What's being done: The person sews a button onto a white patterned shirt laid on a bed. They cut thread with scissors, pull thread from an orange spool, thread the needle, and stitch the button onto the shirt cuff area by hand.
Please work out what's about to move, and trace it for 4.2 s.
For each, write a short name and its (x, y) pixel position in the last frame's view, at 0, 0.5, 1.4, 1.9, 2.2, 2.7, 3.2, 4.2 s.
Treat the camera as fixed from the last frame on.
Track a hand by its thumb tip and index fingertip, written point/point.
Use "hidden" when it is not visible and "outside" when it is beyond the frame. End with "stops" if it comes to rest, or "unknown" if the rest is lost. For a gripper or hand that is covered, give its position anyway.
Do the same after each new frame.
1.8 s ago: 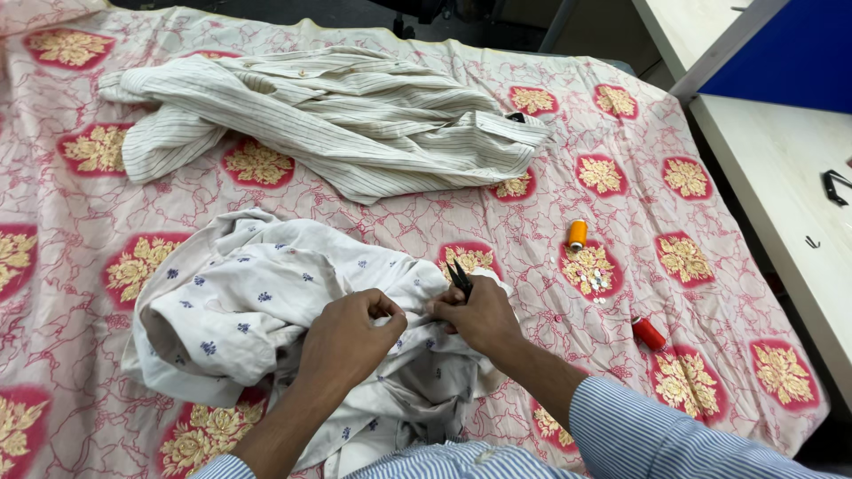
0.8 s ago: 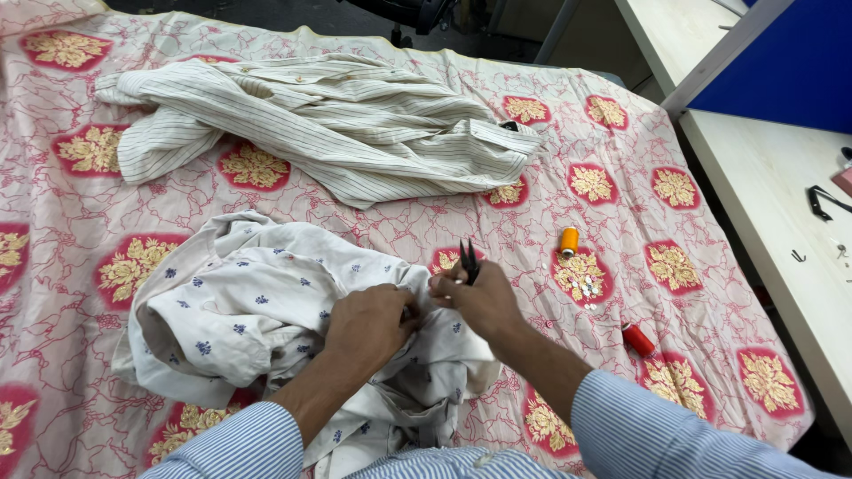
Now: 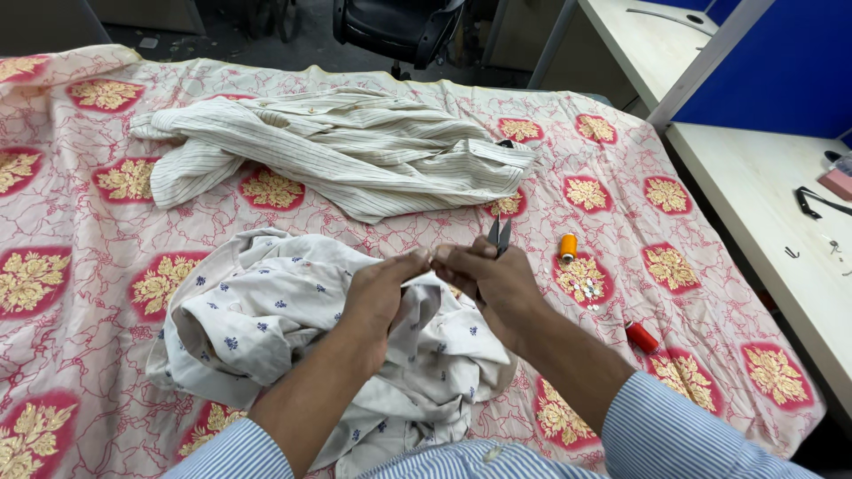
white shirt with blue floral print: (322, 339) (331, 347) (333, 349) (342, 352) (346, 352) (349, 342) (344, 353) (346, 346)
black thread snips: (499, 241) (569, 267) (490, 269) (491, 262) (501, 259) (514, 259) (486, 255) (519, 196)
left hand: (419, 255)/(430, 268) (407, 265)/(408, 263) (433, 263)/(436, 262) (429, 300)/(432, 283) (437, 310)/(424, 318) (373, 275)/(370, 287) (412, 301)/(427, 286) (434, 236)/(431, 211)
right hand: (452, 250)/(481, 257) (517, 269)/(546, 274) (444, 290)/(483, 291) (446, 309)/(460, 307) (458, 317)/(496, 297) (468, 311)/(519, 281) (436, 298)/(487, 284) (450, 225)/(511, 230)

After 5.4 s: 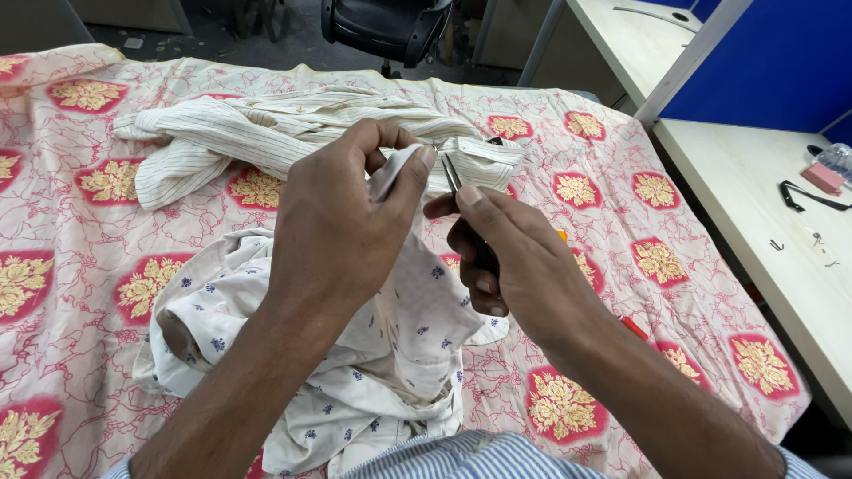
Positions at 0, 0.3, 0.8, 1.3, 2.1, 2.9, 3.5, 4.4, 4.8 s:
white shirt with blue floral print: (333, 349) (325, 339) (314, 344) (313, 342) (306, 331) stops
black thread snips: (465, 206) (443, 241) (442, 271) (442, 263) (410, 344) (412, 345) (413, 345) (432, 322) (443, 316)
left hand: (429, 153)/(411, 156) (428, 200)/(407, 209) (418, 226)/(404, 230) (429, 231)/(405, 233) (396, 338)/(397, 350) (400, 343)/(397, 356) stops
right hand: (473, 189)/(435, 222) (446, 223)/(427, 264) (443, 251)/(425, 286) (443, 242)/(435, 285) (410, 336)/(408, 365) (415, 344)/(421, 374) (416, 345)/(423, 374) (416, 349)/(430, 342) (418, 337)/(440, 346)

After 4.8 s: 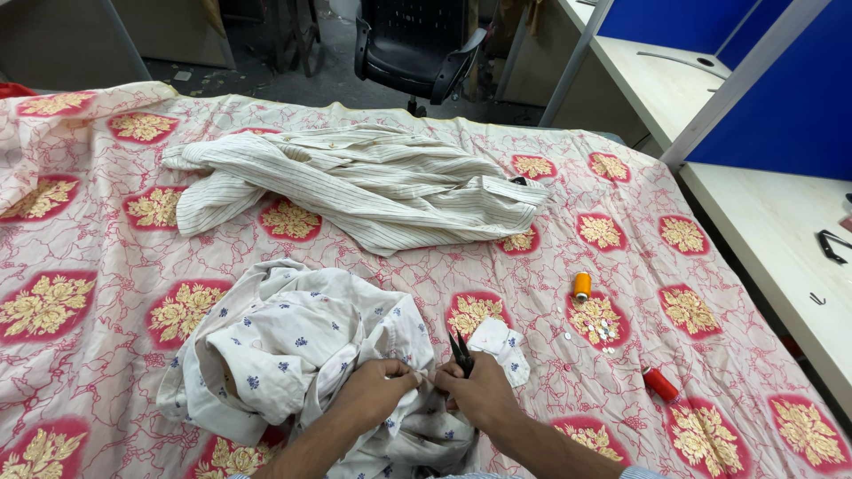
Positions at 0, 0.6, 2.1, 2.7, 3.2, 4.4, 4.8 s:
white shirt with blue floral print: (326, 362) (323, 364) (326, 366) (327, 360) (350, 380) (380, 365) (378, 367)
black thread snips: (461, 354) (477, 367) (485, 358) (614, 338) (471, 269) (689, 308) (543, 343)
left hand: (418, 378)/(413, 390) (392, 379)/(403, 399) (426, 374)/(430, 381) (424, 438)/(411, 410) (402, 304)/(435, 276) (284, 367)/(278, 312) (291, 341)/(272, 317)
right hand: (433, 374)/(456, 385) (439, 389)/(449, 398) (442, 382)/(473, 385) (571, 324)/(569, 326) (439, 293)/(463, 285) (639, 293)/(655, 303) (511, 355)/(533, 366)

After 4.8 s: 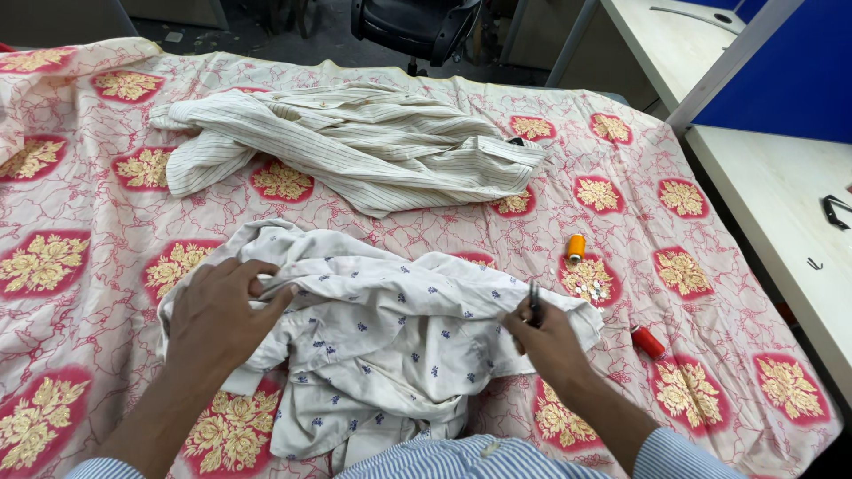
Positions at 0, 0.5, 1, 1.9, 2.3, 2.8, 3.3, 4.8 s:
white shirt with blue floral print: (373, 326) (376, 328) (378, 326) (371, 327) (381, 325) (390, 334) (330, 293) (350, 338)
black thread snips: (535, 305) (502, 329) (502, 323) (503, 336) (507, 332) (413, 278) (503, 273) (535, 340)
left hand: (287, 301)/(268, 278) (268, 309)/(260, 301) (222, 276)/(251, 320) (152, 325)/(139, 336) (238, 307)/(206, 297) (349, 316)/(340, 312) (88, 166)/(140, 176) (257, 311)/(263, 307)
right hand: (504, 316)/(525, 326) (477, 342)/(476, 356) (482, 344)/(485, 353) (481, 356)/(495, 360) (481, 351)/(495, 353) (369, 333)/(379, 258) (458, 315)/(497, 293) (508, 356)/(526, 351)

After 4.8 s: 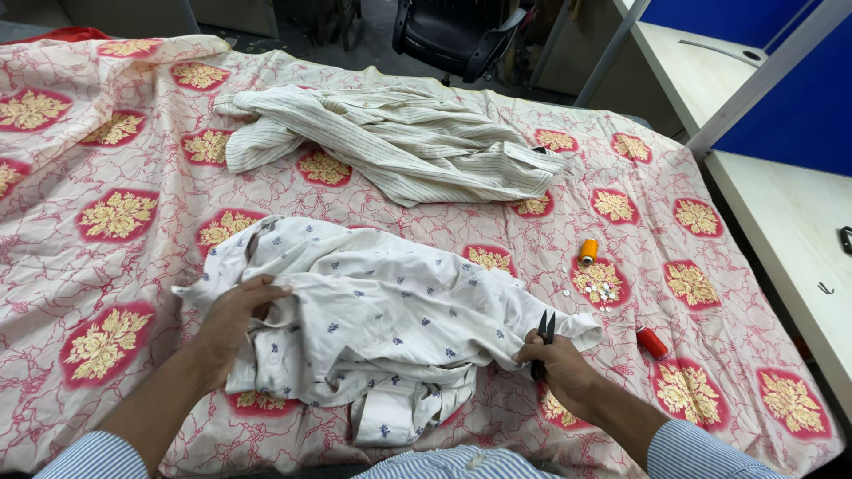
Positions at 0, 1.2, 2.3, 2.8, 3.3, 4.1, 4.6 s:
white shirt with blue floral print: (370, 317) (373, 324) (364, 299) (364, 315) (370, 323) (372, 336) (361, 326)
black thread snips: (543, 339) (545, 343) (607, 285) (612, 295) (624, 307) (552, 261) (555, 269)
left hand: (291, 280)/(294, 280) (281, 292)/(290, 299) (201, 207)/(172, 219) (235, 294)/(243, 286) (246, 245)/(253, 265) (371, 312)/(377, 317) (387, 307)/(388, 290)
right hand: (516, 352)/(534, 349) (525, 347)/(527, 350) (568, 317)/(600, 313) (586, 320)/(598, 322) (602, 313)/(618, 336) (535, 269)/(541, 282) (411, 279)/(397, 285)

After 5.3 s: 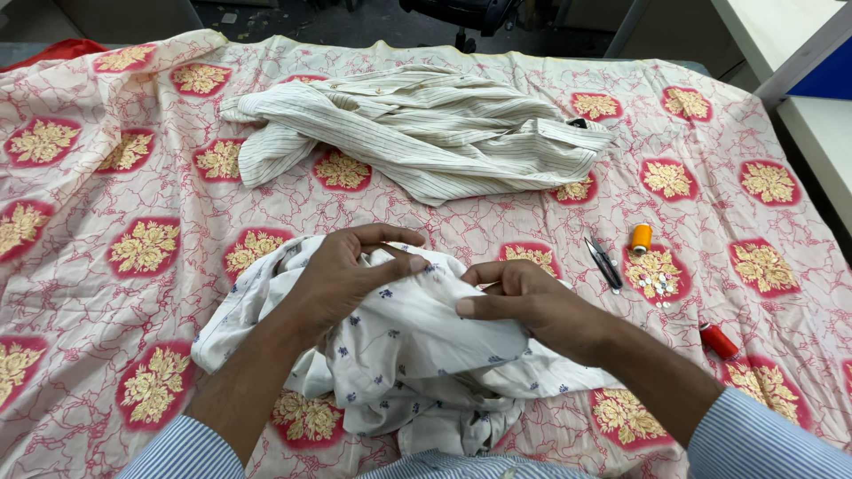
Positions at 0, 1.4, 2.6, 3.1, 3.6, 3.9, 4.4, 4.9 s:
white shirt with blue floral print: (399, 339) (371, 325) (345, 319) (339, 327) (358, 331) (355, 320) stops
left hand: (418, 264)/(420, 246) (428, 372)/(427, 333) (441, 371)/(411, 314) (443, 371)/(413, 317) (524, 337)/(541, 318) (576, 316)/(591, 299) (586, 290)/(588, 279) (589, 274)/(588, 273)
right hand: (469, 301)/(460, 308) (683, 372)/(693, 375) (704, 396)/(688, 403) (737, 369)/(832, 384) (786, 420)/(837, 414) (660, 312)/(670, 309) (629, 303)/(632, 299) (627, 307)/(646, 295)

